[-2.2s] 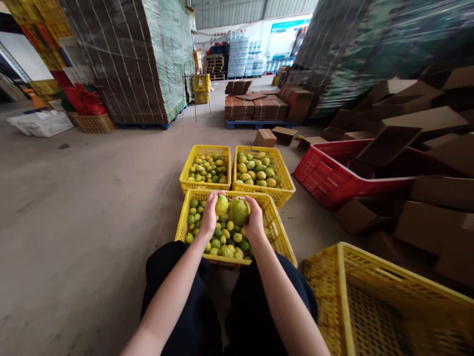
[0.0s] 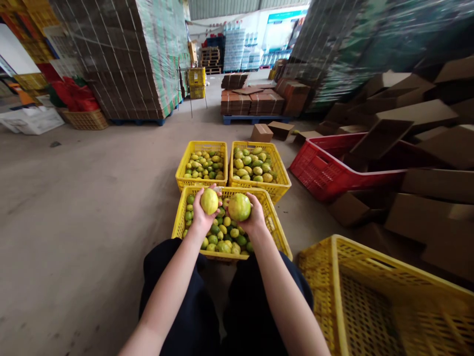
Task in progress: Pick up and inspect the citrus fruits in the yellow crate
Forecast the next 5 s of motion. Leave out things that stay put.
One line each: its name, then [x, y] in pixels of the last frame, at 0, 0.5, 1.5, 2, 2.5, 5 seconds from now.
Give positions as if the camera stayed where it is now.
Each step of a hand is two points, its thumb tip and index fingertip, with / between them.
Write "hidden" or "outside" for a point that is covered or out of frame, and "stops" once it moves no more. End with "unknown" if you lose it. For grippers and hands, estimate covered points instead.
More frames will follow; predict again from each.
yellow lemon: [210, 202] [210, 201] [213, 201] [204, 223] [212, 160] hidden
large round green-yellow citrus: [239, 208] [244, 203] [239, 201] [262, 202] [270, 204] hidden
left hand: [205, 189]/[215, 186] [207, 190]/[217, 182] [207, 190]/[214, 183] [201, 212]/[212, 215] [203, 158]/[205, 160] [231, 239]/[233, 238]
right hand: [245, 194]/[238, 195] [251, 190]/[238, 188] [248, 192]/[244, 184] [274, 197]/[266, 188] [280, 197]/[273, 188] [238, 213]/[238, 212]

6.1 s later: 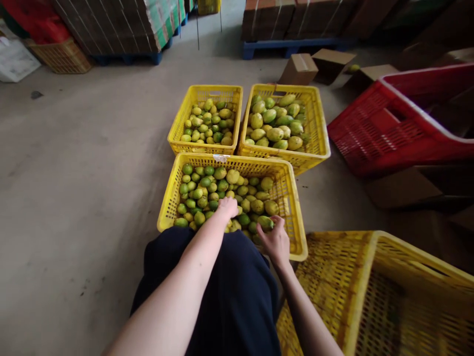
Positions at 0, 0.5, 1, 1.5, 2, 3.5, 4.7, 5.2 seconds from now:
large pale yellow citrus: [233, 176] [233, 176] [233, 176] [233, 176] [233, 176] [211, 166] [208, 168] [203, 168]
small green-yellow citrus: [265, 223] [266, 222] [266, 223] [266, 223] [266, 222] [267, 180] [227, 155] [224, 157]
left hand: [235, 208]/[233, 205] [228, 183]/[237, 182] [240, 182]/[244, 186] [238, 181]/[242, 183] [222, 194]/[221, 186] [198, 152]/[221, 158] [193, 147]/[207, 152] unknown
right hand: [259, 224]/[270, 218] [261, 224]/[269, 219] [262, 225]/[269, 220] [261, 224]/[269, 220] [261, 223]/[269, 219] [275, 182]/[274, 178] [227, 150]/[222, 153] [233, 145]/[219, 153]

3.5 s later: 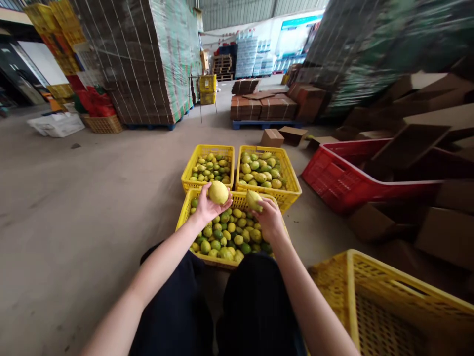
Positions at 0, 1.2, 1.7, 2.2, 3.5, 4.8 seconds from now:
large pale yellow citrus: [218, 193] [216, 195] [212, 195] [209, 195] [203, 191] [209, 195]
small green-yellow citrus: [254, 201] [229, 186] [227, 186] [232, 192] [221, 188] [223, 185]
right hand: [258, 201]/[258, 200] [229, 183]/[226, 185] [232, 180]/[224, 184] [237, 181]/[227, 187] [227, 184]/[220, 184] [219, 186]/[223, 178]

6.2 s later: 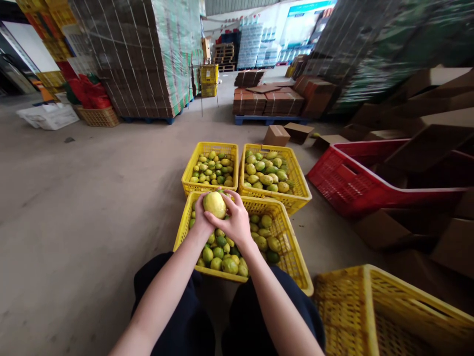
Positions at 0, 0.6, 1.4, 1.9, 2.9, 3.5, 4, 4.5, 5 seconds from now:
large pale yellow citrus: [214, 206] [239, 201] [241, 210] [241, 209] [240, 210] [241, 206] [243, 206] [243, 210] [241, 202]
small green-yellow citrus: hidden [210, 202] [214, 206] [213, 205] [214, 205] [220, 198] [222, 199] [222, 204] [222, 194]
left hand: [208, 192]/[216, 191] [208, 188]/[211, 190] [215, 192]/[218, 196] [213, 195]/[217, 194] [209, 198]/[216, 196] [223, 190]/[220, 189] [224, 190]/[221, 191] [223, 194]/[224, 195] [233, 196]/[223, 185]
right hand: [207, 215]/[216, 194] [239, 198]/[238, 191] [245, 197]/[239, 195] [247, 197]/[240, 195] [245, 204]/[241, 200] [245, 195]/[241, 194] [248, 196]/[244, 195] [247, 199]/[244, 198] [245, 195]/[244, 194]

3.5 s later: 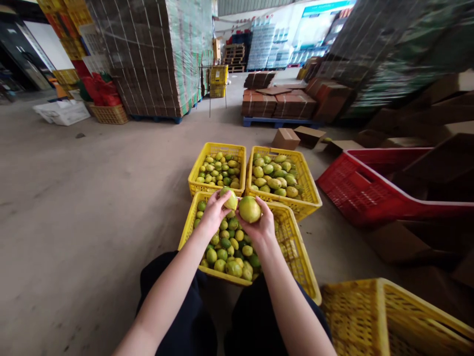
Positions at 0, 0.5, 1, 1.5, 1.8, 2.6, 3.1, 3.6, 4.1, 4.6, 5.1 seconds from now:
large pale yellow citrus: [250, 210] [251, 209] [251, 213] [250, 205] [260, 203] [259, 208] [264, 209] [261, 207] [262, 208] [267, 215] [285, 223]
small green-yellow citrus: [229, 200] [231, 201] [231, 206] [230, 196] [230, 197] [232, 200] [236, 202] [237, 203] [235, 202] [236, 230] hidden
left hand: [232, 192]/[229, 191] [233, 192]/[230, 193] [232, 196]/[232, 197] [242, 199]/[232, 187] [242, 199]/[231, 188] [245, 202]/[235, 191] [249, 205]/[240, 193] [250, 203]/[240, 194] [247, 203]/[236, 196] [248, 223]/[247, 228] [237, 240]/[231, 238]
right hand: [254, 198]/[250, 197] [258, 199]/[253, 199] [256, 202]/[253, 201] [254, 198]/[253, 197] [251, 200]/[266, 193] [247, 210]/[264, 195] [252, 212]/[268, 197] [250, 208]/[264, 198] [252, 207]/[266, 198] [271, 202]/[263, 204] [288, 210]/[280, 209]

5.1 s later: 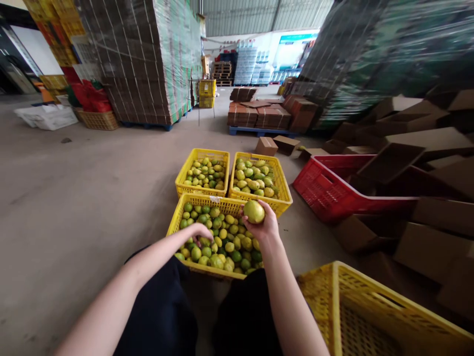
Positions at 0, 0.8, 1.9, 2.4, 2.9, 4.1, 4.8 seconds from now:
large pale yellow citrus: [254, 212] [234, 229] hidden hidden hidden hidden hidden
large oblong green citrus: hidden hidden hidden hidden [228, 193] [253, 206] [253, 211]
left hand: [217, 232]/[213, 231] [212, 235]/[203, 234] [210, 222]/[203, 220] [211, 220]/[205, 218] [205, 218]/[199, 216] [202, 233]/[199, 230] [197, 239]/[194, 235]
right hand: [256, 201]/[250, 201] [233, 219]/[231, 223] [240, 210]/[241, 209] unknown

